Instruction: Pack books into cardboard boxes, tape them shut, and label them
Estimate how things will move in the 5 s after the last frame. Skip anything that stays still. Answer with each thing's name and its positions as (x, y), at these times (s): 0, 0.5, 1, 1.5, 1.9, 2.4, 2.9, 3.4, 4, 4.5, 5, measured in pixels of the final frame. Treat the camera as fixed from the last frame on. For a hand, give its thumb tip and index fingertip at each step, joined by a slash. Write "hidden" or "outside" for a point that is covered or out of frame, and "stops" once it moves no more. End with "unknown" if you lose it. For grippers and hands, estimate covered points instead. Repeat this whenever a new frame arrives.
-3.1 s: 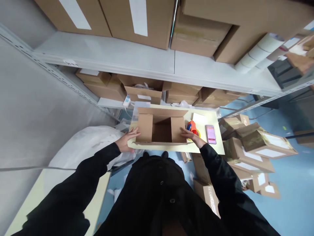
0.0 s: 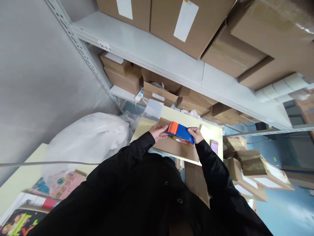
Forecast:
brown cardboard box: (177, 142) (177, 142) (177, 142) (176, 140) (180, 141) (183, 140) (179, 135) (180, 135) (172, 135) (175, 126) (177, 127)
blue and orange tape dispenser: (180, 132) (180, 133) (181, 134) (184, 136) (186, 137) (214, 147) (212, 142) (223, 149) (217, 143) (215, 146) (202, 147)
left hand: (169, 125)/(166, 129) (166, 124)/(167, 127) (154, 123)/(150, 124) (156, 130)/(153, 127) (168, 151)/(166, 126) (166, 151)/(165, 125) (193, 155)/(189, 130) (193, 157)/(195, 141) (196, 158)/(194, 145) (194, 141)/(194, 129) (185, 136)/(187, 132)

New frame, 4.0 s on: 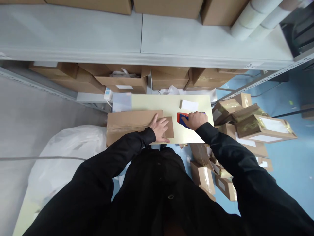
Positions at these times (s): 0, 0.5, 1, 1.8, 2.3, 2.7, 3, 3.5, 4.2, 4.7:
brown cardboard box: (135, 128) (133, 118) (132, 119) (136, 119) (145, 120) (143, 120) (146, 123) (145, 124) (149, 123) (151, 118)
blue and orange tape dispenser: (186, 120) (188, 122) (180, 127) (173, 134) stops
left hand: (169, 142)/(168, 129) (165, 125)/(163, 111) (151, 124)/(155, 117) (110, 121)/(103, 109) (124, 121)/(114, 108) (115, 136)/(116, 121) (128, 127)/(112, 108) (108, 119)/(113, 112) (138, 144)/(122, 122) (139, 142)/(124, 118)
right hand: (182, 118)/(190, 119) (189, 131)/(192, 127) (174, 135)/(178, 129) (171, 110)/(172, 107) (168, 122)/(177, 110) (168, 134)/(178, 120) (168, 124)/(174, 107) (172, 129)/(172, 111) (157, 153)/(159, 142) (166, 117)/(168, 96)

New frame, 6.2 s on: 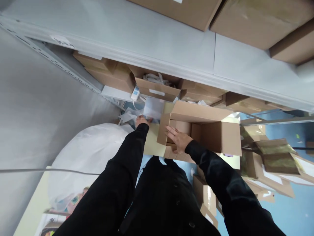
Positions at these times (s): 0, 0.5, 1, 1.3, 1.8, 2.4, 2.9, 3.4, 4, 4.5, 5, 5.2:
brown cardboard box: (197, 132) (199, 134) (197, 135) (205, 143) (203, 147) (200, 137) (196, 140) (195, 140) (195, 132) (195, 131) (193, 135) (194, 137)
book in white plastic wrap: (154, 109) (154, 110) (162, 116) (178, 128) (213, 150) (211, 149) (211, 149) (211, 149) (211, 149) (211, 149) hidden hidden
right hand: (174, 154)/(163, 134) (174, 154)/(163, 133) (176, 153)/(162, 134) (186, 151)/(181, 140) (229, 146)/(220, 138) (228, 152)/(241, 144) (223, 155)/(222, 150) (221, 158)/(211, 146) (215, 152)/(211, 145) (215, 135)/(231, 114) (213, 136)/(207, 131) (210, 136)/(206, 130)

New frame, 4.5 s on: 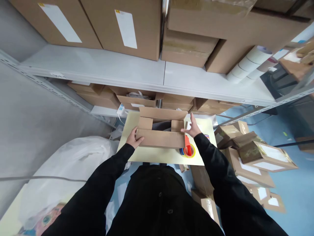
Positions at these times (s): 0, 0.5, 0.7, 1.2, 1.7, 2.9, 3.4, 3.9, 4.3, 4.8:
brown cardboard box: (161, 129) (161, 133) (162, 134) (162, 134) (161, 135) (150, 143) (150, 143) (151, 142) (152, 140) (155, 139)
blue and orange tape dispenser: (187, 149) (187, 149) (187, 149) (188, 145) (190, 144) (158, 137) (166, 137) (167, 137) (167, 136) (194, 138)
left hand: (144, 137)/(138, 126) (144, 141)/(131, 128) (149, 142)/(148, 127) (161, 148)/(157, 130) (159, 150)/(157, 132) unknown
right hand: (180, 131)/(190, 113) (179, 132)/(176, 129) (177, 133)/(175, 128) (186, 145)/(188, 147) (188, 146)/(188, 148) (163, 137)/(169, 137) (168, 135)/(176, 137) (168, 136)/(175, 137) (167, 136)/(175, 137) (194, 137)/(199, 140)

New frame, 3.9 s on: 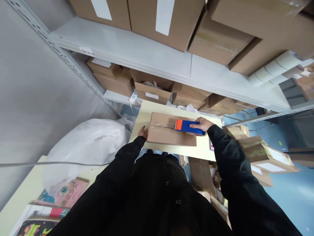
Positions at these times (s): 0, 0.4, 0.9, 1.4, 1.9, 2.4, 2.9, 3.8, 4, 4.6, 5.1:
brown cardboard box: (173, 129) (173, 129) (177, 128) (179, 127) (179, 126) (180, 127) (179, 128) (176, 131) (175, 128) (174, 128) (174, 125)
blue and orange tape dispenser: (189, 127) (190, 126) (211, 132) (208, 132) (203, 133) (205, 134) (203, 141) (208, 140) stops
right hand: (189, 126)/(194, 128) (189, 126)/(194, 129) (210, 131)/(213, 135) (208, 134)/(208, 136) (194, 130)/(198, 131) (204, 135)/(205, 138) (197, 147)/(201, 140) (194, 127)/(192, 129) (194, 127)/(193, 126) (189, 149)/(191, 139) (187, 145)/(189, 138)

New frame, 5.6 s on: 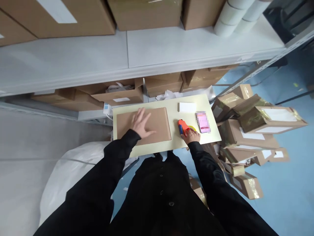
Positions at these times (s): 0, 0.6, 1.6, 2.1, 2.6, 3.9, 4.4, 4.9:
brown cardboard box: (144, 126) (156, 124) (152, 130) (147, 127) (142, 125) (149, 129) stops
blue and orange tape dispenser: (186, 128) (195, 120) (187, 143) (181, 149) (176, 124) (170, 116) (176, 126) (180, 145)
left hand: (154, 133)/(149, 115) (173, 122)/(171, 112) (162, 121)/(159, 120) unknown
right hand: (182, 135)/(186, 132) (192, 132)/(188, 128) (178, 143)/(179, 151) (174, 148)/(171, 152) (174, 120)/(171, 123) (166, 112)/(166, 115) (175, 123)/(172, 125) (179, 143)/(175, 147)

